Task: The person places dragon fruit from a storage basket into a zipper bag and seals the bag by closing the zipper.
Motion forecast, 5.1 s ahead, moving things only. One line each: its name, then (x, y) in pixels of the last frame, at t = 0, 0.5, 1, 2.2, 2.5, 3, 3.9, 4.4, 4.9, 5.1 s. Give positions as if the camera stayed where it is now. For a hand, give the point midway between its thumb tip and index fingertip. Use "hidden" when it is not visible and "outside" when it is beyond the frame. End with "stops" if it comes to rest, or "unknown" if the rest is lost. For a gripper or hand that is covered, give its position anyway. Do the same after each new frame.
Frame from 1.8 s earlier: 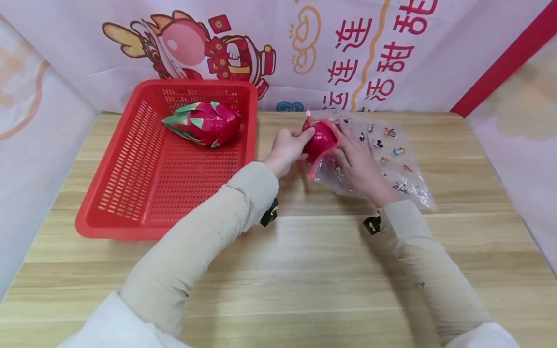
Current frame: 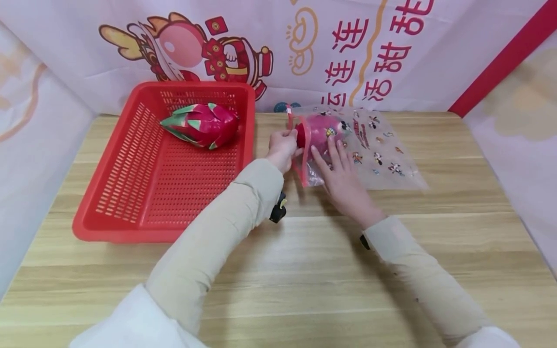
left hand: (292, 130) (293, 129) (287, 118) (190, 114) (190, 123) (187, 126) (188, 133) (191, 134) (193, 131) (197, 129)

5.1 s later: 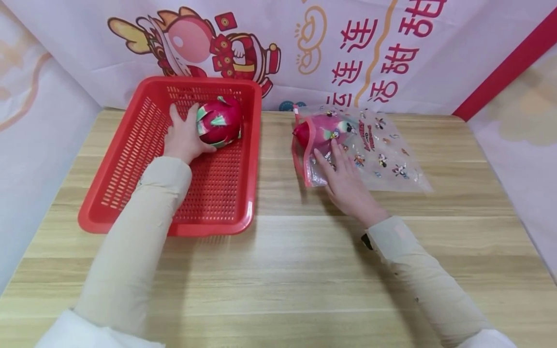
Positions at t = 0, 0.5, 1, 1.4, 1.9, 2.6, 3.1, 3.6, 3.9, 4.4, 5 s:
clear zipper bag with red zip and cartoon print: (361, 151) (361, 151) (361, 151) (361, 151) (361, 151) (363, 152) (365, 150) (377, 150) (380, 149) stops
pink dragon fruit with green tips: (217, 123) (219, 124) (221, 125) (222, 124) (216, 112) (217, 92) (255, 92) (292, 120) (304, 136) (309, 144) (313, 143)
left hand: (203, 125) (204, 131) (207, 131) (208, 131) (201, 121) (206, 104) (240, 105) (272, 126) (283, 139) (293, 144) (298, 142)

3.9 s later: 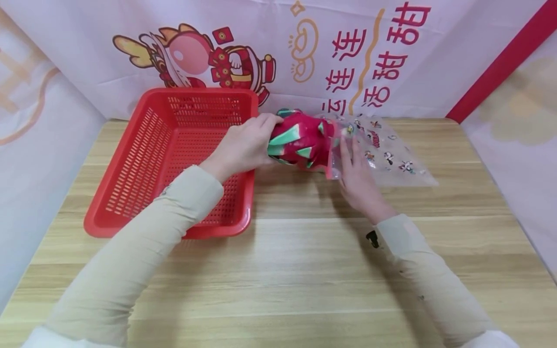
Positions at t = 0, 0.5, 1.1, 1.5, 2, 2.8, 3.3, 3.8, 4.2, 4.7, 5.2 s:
pink dragon fruit with green tips: (298, 140) (303, 148) (308, 147) (307, 141) (314, 143) (312, 147) (314, 147) (315, 145) (315, 144) (314, 148) (316, 152)
left hand: (278, 144) (288, 148) (293, 147) (294, 143) (301, 146) (298, 146) (296, 143) (301, 143) (300, 143) (300, 150) (299, 150)

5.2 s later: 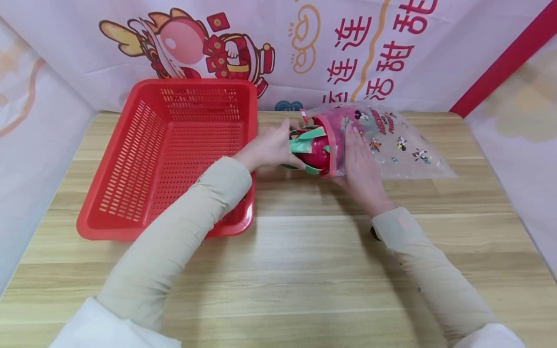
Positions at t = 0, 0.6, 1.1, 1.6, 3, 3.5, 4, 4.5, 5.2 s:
clear zipper bag with red zip and cartoon print: (379, 143) (380, 141) (382, 140) (380, 141) (373, 136) (373, 133) (375, 138) (374, 141) (373, 143)
pink dragon fruit: (348, 121) (348, 121) (348, 121) (348, 121) (353, 114) (356, 112) (358, 120) stops
pink dragon fruit with green tips: (318, 148) (320, 147) (322, 146) (322, 146) (316, 131) (315, 132) (315, 134) (321, 140) (321, 142)
left hand: (299, 146) (300, 136) (305, 133) (305, 132) (300, 118) (293, 117) (295, 121) (303, 127) (283, 127)
right hand: (330, 151) (332, 150) (332, 151) (328, 151) (319, 135) (318, 139) (321, 138) (316, 143) (317, 146)

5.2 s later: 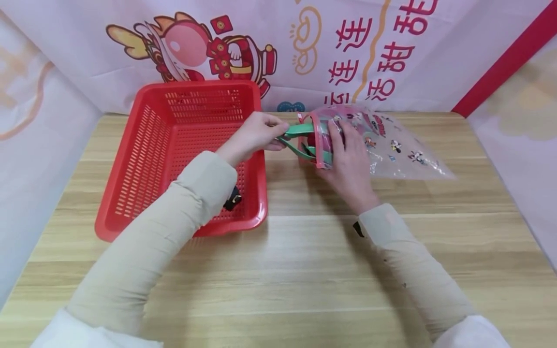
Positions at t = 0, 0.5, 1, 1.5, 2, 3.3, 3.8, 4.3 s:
pink dragon fruit: (358, 122) (356, 123) (353, 121) (352, 120) (352, 119) (350, 116) (349, 116) (345, 114)
pink dragon fruit with green tips: (322, 142) (322, 144) (326, 146) (326, 146) (328, 144) (332, 142) (332, 143) (342, 146)
left hand: (285, 128) (287, 132) (298, 136) (301, 134) (300, 128) (305, 128) (302, 128) (302, 135)
right hand: (318, 146) (316, 148) (316, 149) (315, 147) (314, 144) (315, 137) (315, 137) (310, 137)

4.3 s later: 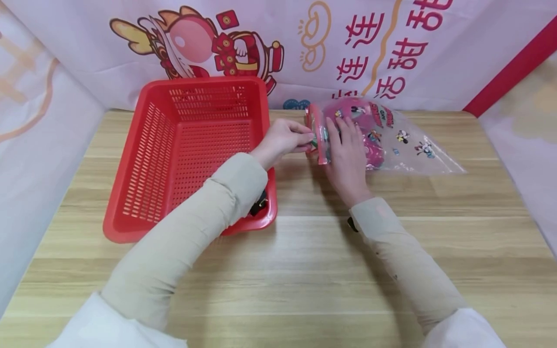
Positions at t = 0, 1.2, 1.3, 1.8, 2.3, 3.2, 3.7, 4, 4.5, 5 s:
clear zipper bag with red zip and cartoon print: (379, 138) (377, 137) (375, 139) (362, 138) (372, 123) (370, 127) (364, 128) (354, 128) (350, 127) (350, 133)
pink dragon fruit: (354, 113) (346, 119) (346, 120) (340, 129) (340, 130) (340, 141) (331, 146) (318, 146) stops
pink dragon fruit with green tips: (351, 146) (369, 146) (370, 148) (376, 150) (392, 144) (388, 155) (373, 160) (363, 159) stops
left hand: (309, 134) (293, 124) (292, 123) (292, 123) (299, 104) (300, 82) (295, 79) (285, 74) (277, 69) (284, 67)
right hand: (318, 136) (347, 128) (350, 126) (361, 107) (394, 78) (426, 73) (439, 78) (433, 78) (428, 71) (427, 70)

